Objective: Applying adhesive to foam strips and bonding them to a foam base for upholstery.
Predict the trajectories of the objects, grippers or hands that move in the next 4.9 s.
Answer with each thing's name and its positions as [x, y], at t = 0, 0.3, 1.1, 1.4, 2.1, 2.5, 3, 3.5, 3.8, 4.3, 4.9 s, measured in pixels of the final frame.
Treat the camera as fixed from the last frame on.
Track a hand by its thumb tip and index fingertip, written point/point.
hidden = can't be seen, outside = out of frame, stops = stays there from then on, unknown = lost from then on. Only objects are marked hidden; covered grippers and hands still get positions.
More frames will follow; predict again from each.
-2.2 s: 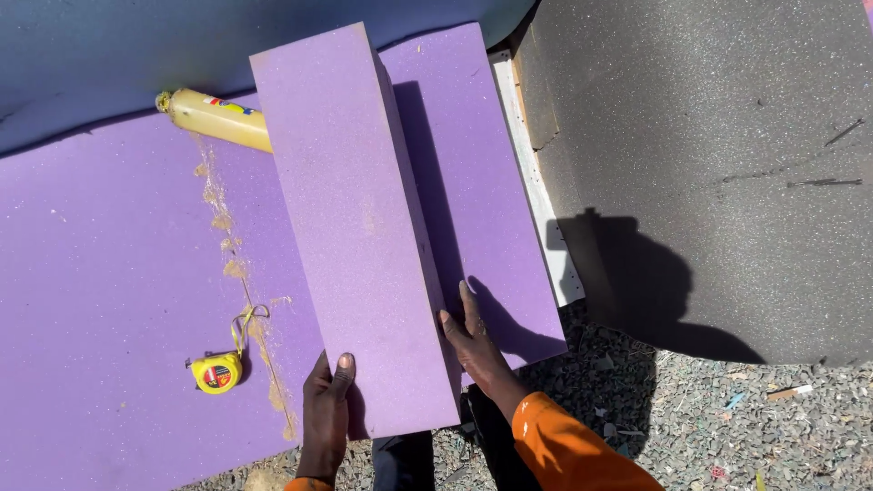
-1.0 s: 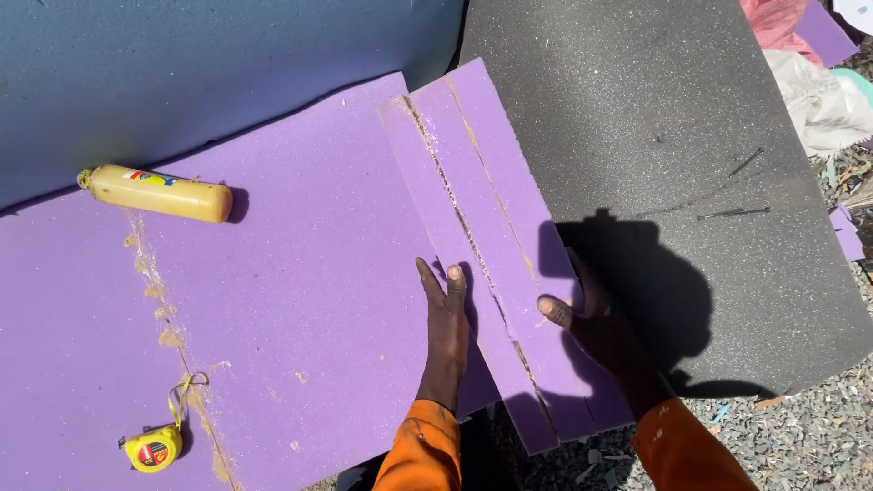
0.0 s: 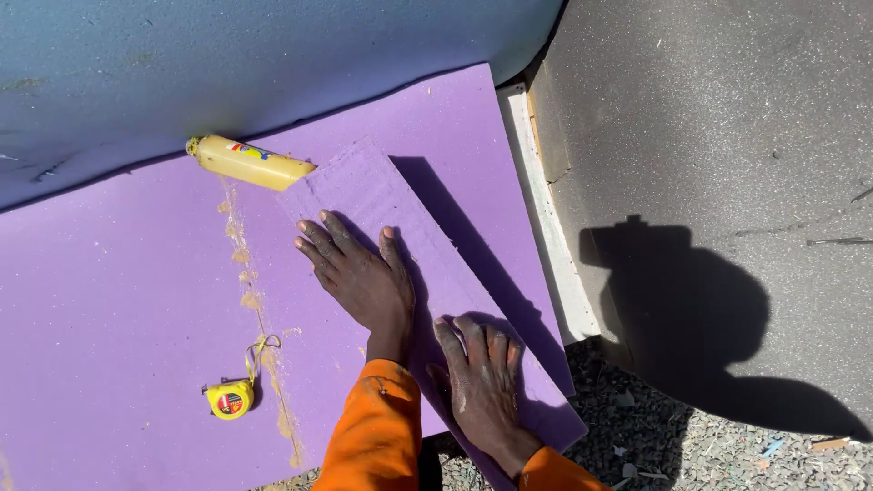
layered purple foam block: [423, 300] [418, 286] [422, 275] [421, 292] [364, 312] [385, 274] [394, 272] [381, 310] [329, 325] [347, 300] [309, 272]
left hand: [381, 233]/[317, 222] [386, 228]/[325, 212] [386, 231]/[325, 208] [383, 231]/[321, 215] [340, 354]/[347, 355] [324, 352]/[341, 329] [348, 372]/[362, 341] [347, 404]/[358, 375] [272, 308]/[260, 286] [314, 269]/[298, 261] [289, 267]/[289, 260]
right hand: [436, 362]/[438, 322] [431, 326]/[448, 275] [427, 317]/[444, 266] [432, 327]/[461, 267] [456, 398]/[489, 319] [445, 351]/[468, 288] [469, 345]/[478, 336] [420, 418]/[436, 352] [331, 406]/[330, 371] [287, 156]/[308, 112] [221, 170]/[248, 140]

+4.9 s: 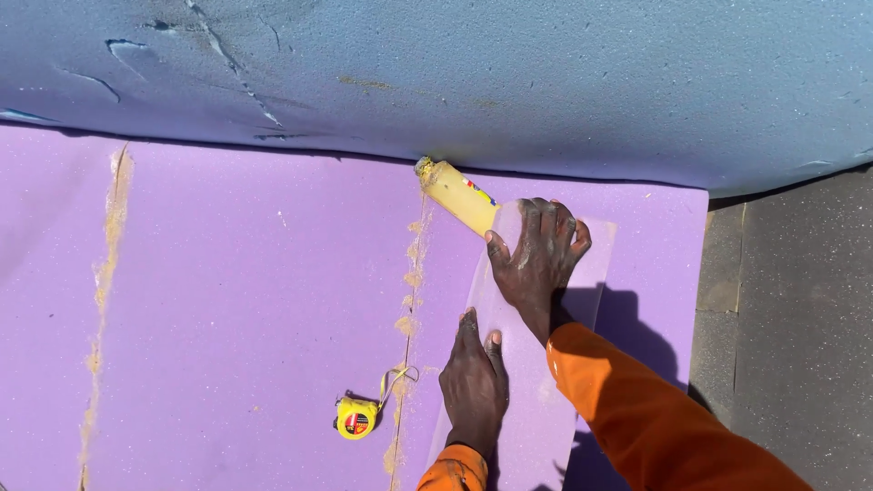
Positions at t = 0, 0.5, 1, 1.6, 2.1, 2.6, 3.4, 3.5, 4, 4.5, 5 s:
layered purple foam block: [525, 355] [519, 355] [611, 389] [505, 383] [545, 399] [552, 400] [658, 447] [656, 449] [583, 420] [573, 420] [571, 408]
yellow glue bottle: [460, 196] [460, 196] [460, 196] [460, 196] [460, 196] [460, 196] [845, 447] outside [841, 393] [742, 308] [724, 268]
left hand: [494, 335]/[470, 315] [493, 329]/[465, 307] outside/[521, 410] outside/[488, 443] [540, 481]/[537, 447] [539, 466]/[538, 440] outside/[571, 444] outside/[583, 438] [568, 452]/[514, 399] [580, 456]/[534, 401] [588, 458]/[533, 398]
right hand: [490, 232]/[518, 210] [488, 231]/[517, 208] [683, 284]/[694, 266] [601, 327]/[596, 327] [563, 297]/[595, 247] [472, 251]/[514, 189] outside outside [820, 402]/outside [718, 315]/[808, 275] [709, 283]/[782, 240]

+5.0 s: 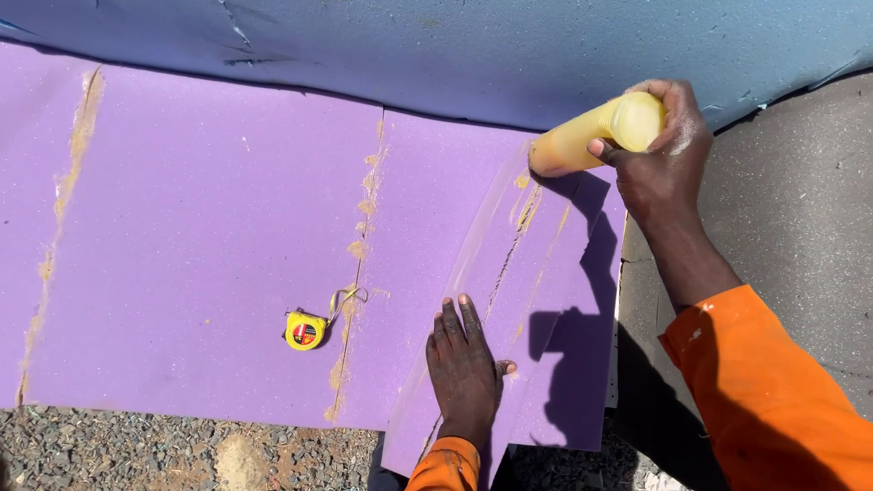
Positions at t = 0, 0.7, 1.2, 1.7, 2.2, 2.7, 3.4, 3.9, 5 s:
layered purple foam block: [496, 316] [494, 326] [495, 322] [505, 336] [500, 347] [503, 340] [505, 310] [519, 304] [512, 302]
yellow glue bottle: [595, 136] [623, 286] [567, 312] [605, 320] [626, 295] [617, 335] [611, 403] [593, 385] [402, 398]
left hand: [512, 367]/[460, 302] [511, 367]/[459, 301] [516, 367]/[447, 305] [502, 402]/[441, 325] [462, 348]/[415, 317] [364, 411]/[328, 408] [341, 354]/[340, 342] [356, 364]/[341, 361] [401, 443]/[333, 365]
right hand: [587, 156]/[633, 106] [617, 295]/[655, 256] [566, 317]/[599, 279] [608, 319]/[648, 284] [627, 299]/[675, 262] [597, 347]/[644, 316] [617, 408]/[653, 367] [604, 391]/[641, 357] [439, 400]/[468, 358]

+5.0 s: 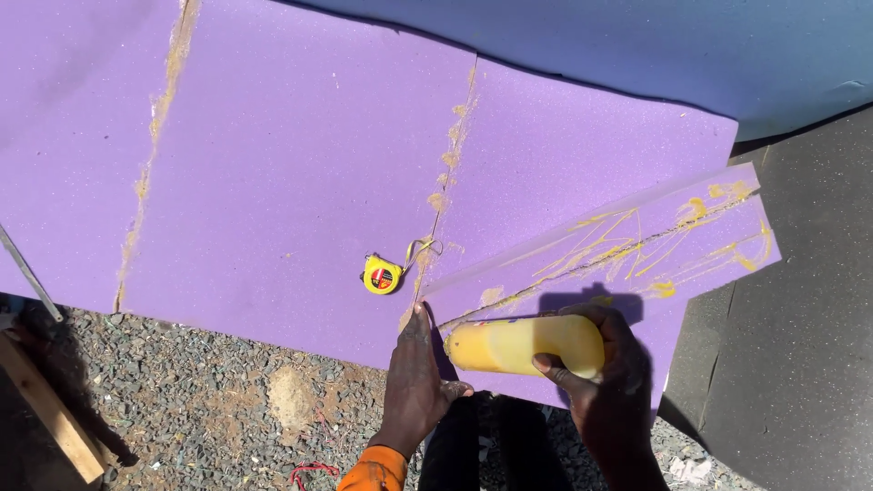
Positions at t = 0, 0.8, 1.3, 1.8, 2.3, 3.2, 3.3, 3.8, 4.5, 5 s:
yellow glue bottle: [524, 346] [560, 373] outside [759, 182] [736, 178] [695, 272] [665, 304] [642, 344] [687, 320] [696, 335]
left hand: [470, 394]/[416, 311] [429, 342]/[419, 295] [623, 386]/[617, 356] [665, 380]/[656, 347] [634, 366]/[595, 339] [615, 365]/[586, 342] [616, 364]/[587, 339] [617, 362]/[589, 338] [624, 359]/[603, 341] [621, 356]/[608, 342]
right hand: [544, 355]/[578, 318] [578, 391]/[606, 350] outside [757, 177]/[806, 145] [731, 183]/[760, 167] [690, 264]/[699, 253] [702, 296]/[692, 284] [646, 339]/[663, 338] [677, 338]/[698, 330] [688, 343]/[712, 333]

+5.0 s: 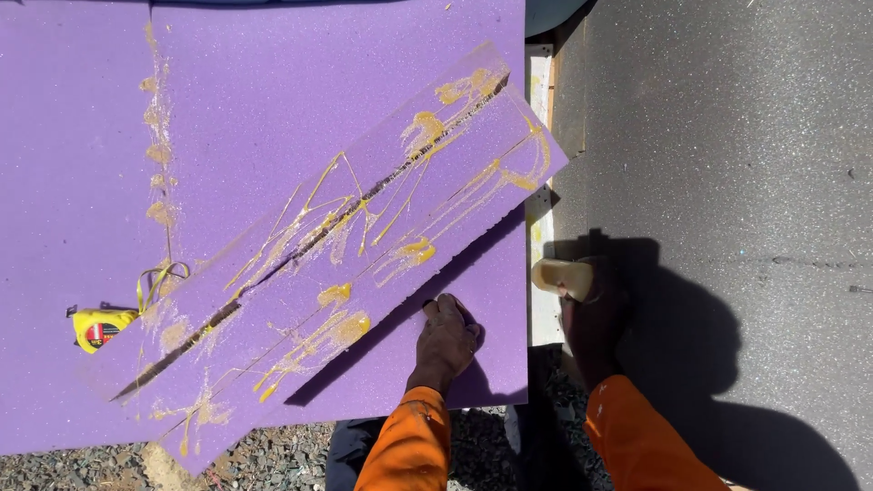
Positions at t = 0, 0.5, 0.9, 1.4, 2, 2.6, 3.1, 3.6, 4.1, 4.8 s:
yellow glue bottle: [563, 278] [559, 279] [571, 260] [557, 295] [571, 284] [576, 198] [571, 278] [653, 318] outside outside
left hand: [477, 329]/[461, 316] [484, 330]/[465, 319] [486, 330]/[466, 318] [487, 328]/[466, 318] [488, 328]/[465, 318] [489, 327]/[465, 316] [488, 326]/[466, 320] [640, 413]/[552, 318] [52, 264]/[10, 254] [151, 32]/[98, 9]
right hand: [558, 289]/[578, 271] [560, 295]/[570, 272] [583, 261]/[595, 255] [544, 299]/[565, 282] [555, 284]/[573, 265] [561, 205]/[584, 182] [574, 285]/[589, 257] [716, 352]/[671, 324] [383, 332]/[375, 297] unknown

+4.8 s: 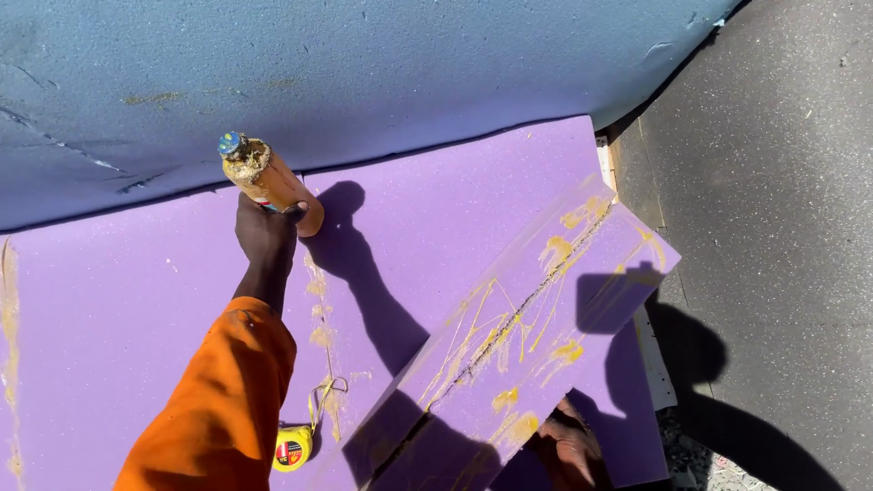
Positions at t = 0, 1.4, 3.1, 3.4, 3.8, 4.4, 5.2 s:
layered purple foam block: hidden outside [690, 284] [658, 284] [619, 290] [646, 288] [663, 260]
left hand: [308, 206]/[270, 196] [594, 362]/[574, 337] [705, 401]/[661, 352] [679, 388]/[635, 350] [688, 386]/[632, 359] [703, 401]/[643, 367] [699, 233]/[651, 213]

